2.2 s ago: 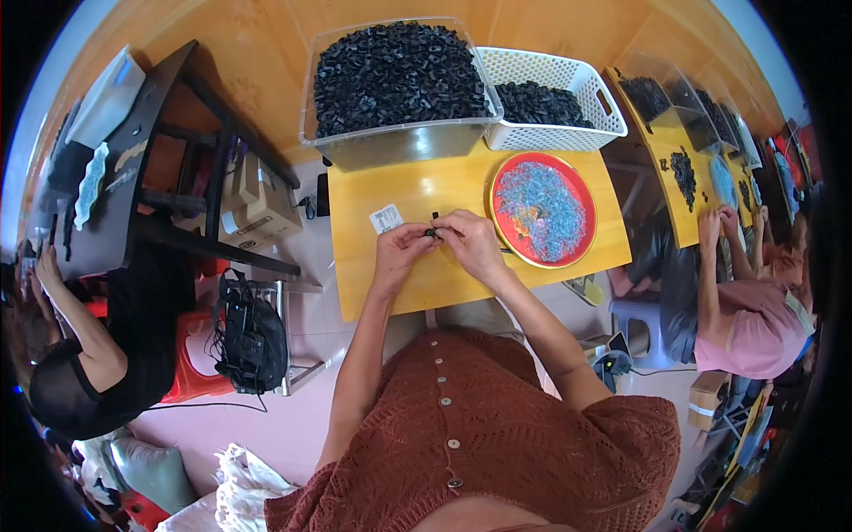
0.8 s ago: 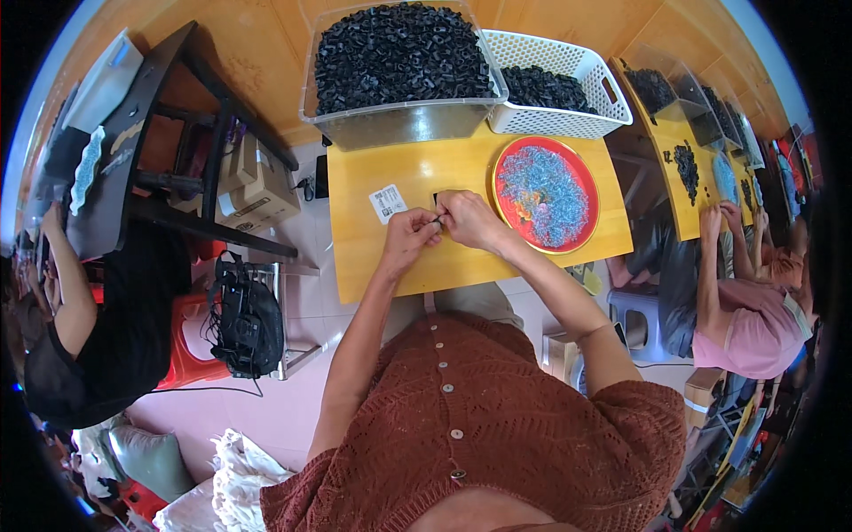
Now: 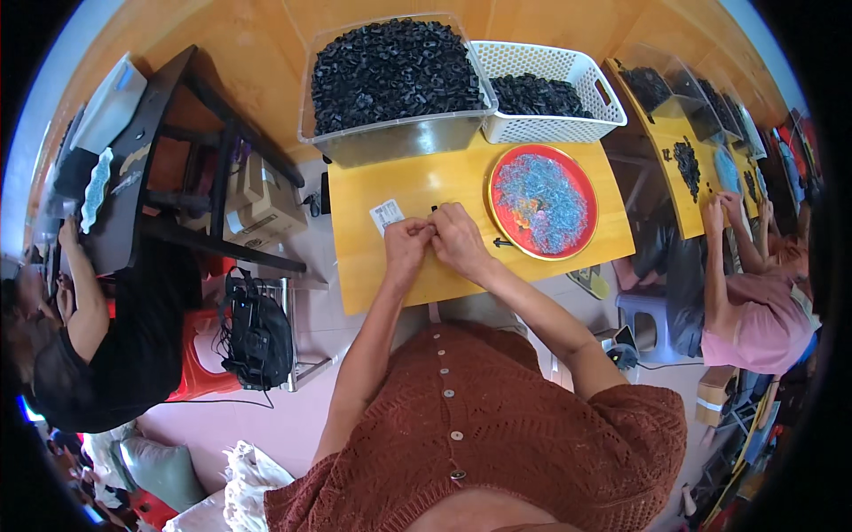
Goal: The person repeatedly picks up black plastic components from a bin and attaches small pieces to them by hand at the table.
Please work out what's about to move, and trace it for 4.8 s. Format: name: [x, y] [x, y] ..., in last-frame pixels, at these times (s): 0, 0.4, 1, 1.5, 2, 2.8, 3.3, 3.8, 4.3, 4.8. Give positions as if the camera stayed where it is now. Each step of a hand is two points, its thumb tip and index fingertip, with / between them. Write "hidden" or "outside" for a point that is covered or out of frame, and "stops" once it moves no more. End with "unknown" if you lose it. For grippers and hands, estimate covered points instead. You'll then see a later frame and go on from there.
small black plastic component: [431, 225] [492, 134] hidden hidden hidden hidden hidden hidden hidden hidden
small black plastic component: hidden hidden hidden hidden [385, 164] [436, 238] stops
left hand: [432, 226]/[434, 226] [426, 220]/[426, 212] [358, 104]/[361, 95] [373, 121]/[371, 113] [377, 166]/[377, 158] [433, 242]/[439, 233] stops
right hand: [440, 235]/[437, 225] [491, 146]/[493, 126] [564, 197]/[565, 187] [562, 217]/[561, 209] [540, 224]/[541, 216] [549, 203]/[546, 194] [543, 213]/[542, 205] [544, 200]/[547, 190] [541, 219]/[541, 213] [519, 227]/[518, 223]

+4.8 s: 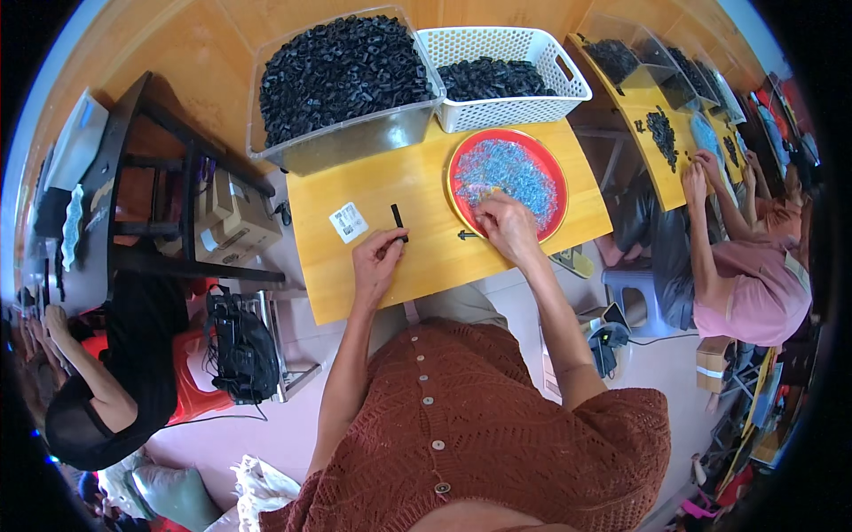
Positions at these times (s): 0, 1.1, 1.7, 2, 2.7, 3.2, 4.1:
small black plastic piece: hidden hidden hidden hidden hidden [394, 140] [399, 222]
right hand: [485, 217]/[484, 213] [423, 240]/[424, 234] [419, 241]/[421, 234] [416, 242]/[420, 236] [360, 102]/[359, 100] [393, 142]/[387, 137] [407, 221]/[401, 218]

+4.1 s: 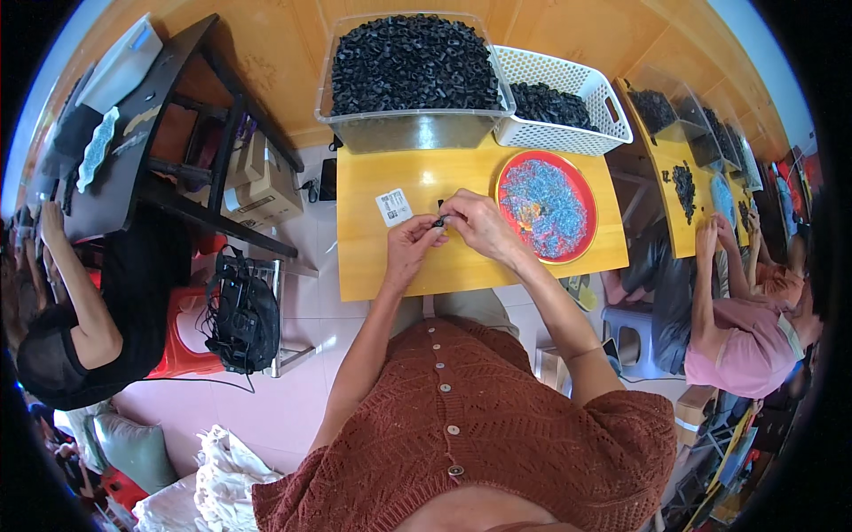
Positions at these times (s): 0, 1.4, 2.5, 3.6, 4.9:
left hand: [438, 228]/[441, 220] [442, 232]/[445, 227] [443, 237]/[444, 236] [438, 223]/[439, 219] [373, 98]/[362, 96]
right hand: [453, 218]/[448, 213] [454, 223]/[451, 219] [455, 235]/[453, 228] [455, 225]/[453, 206] [540, 230]/[540, 224]

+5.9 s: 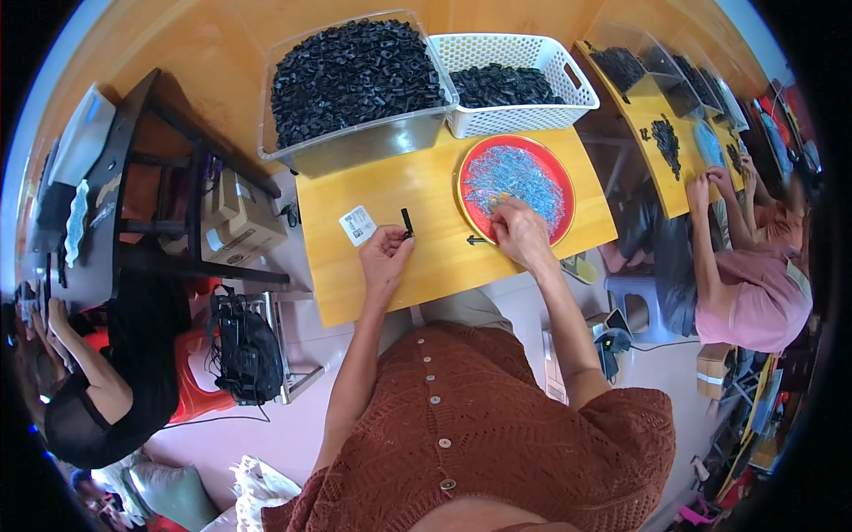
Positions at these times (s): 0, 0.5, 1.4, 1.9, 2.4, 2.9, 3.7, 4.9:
small black plastic piece: hidden hidden hidden hidden [370, 109] [413, 223] hidden hidden
right hand: [501, 223]/[500, 216] [462, 217]/[462, 215] [418, 227]/[420, 223] [377, 102]/[372, 100] [379, 118]/[373, 112] [421, 225]/[416, 217] [422, 225]/[416, 222] [422, 230]/[421, 224]

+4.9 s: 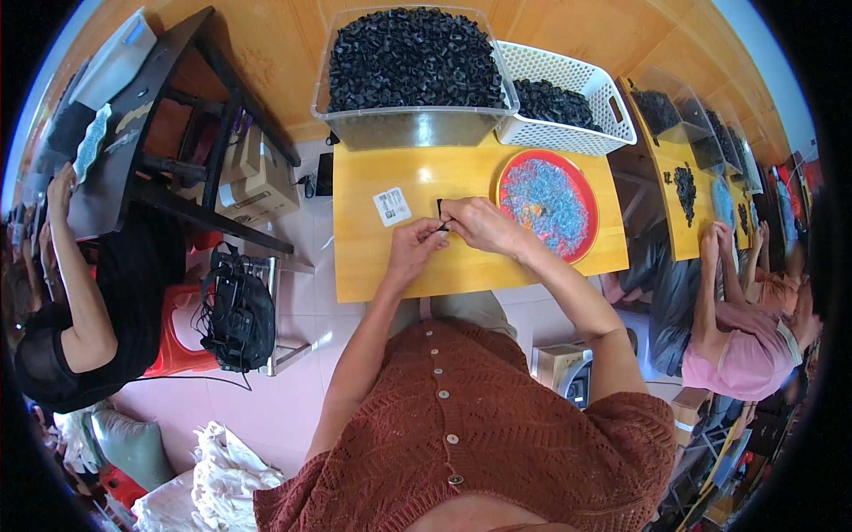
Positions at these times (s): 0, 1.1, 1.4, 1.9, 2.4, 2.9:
left hand: [444, 233]/[447, 227] [441, 232]/[442, 231] [438, 229]/[441, 229] [432, 222]/[437, 224] [434, 215]/[433, 211] [398, 283]/[411, 271]
right hand: [453, 224]/[453, 218] [448, 231]/[448, 222] [447, 237]/[447, 226] [439, 238]/[436, 224] [460, 217]/[457, 203] [604, 147]/[651, 99]

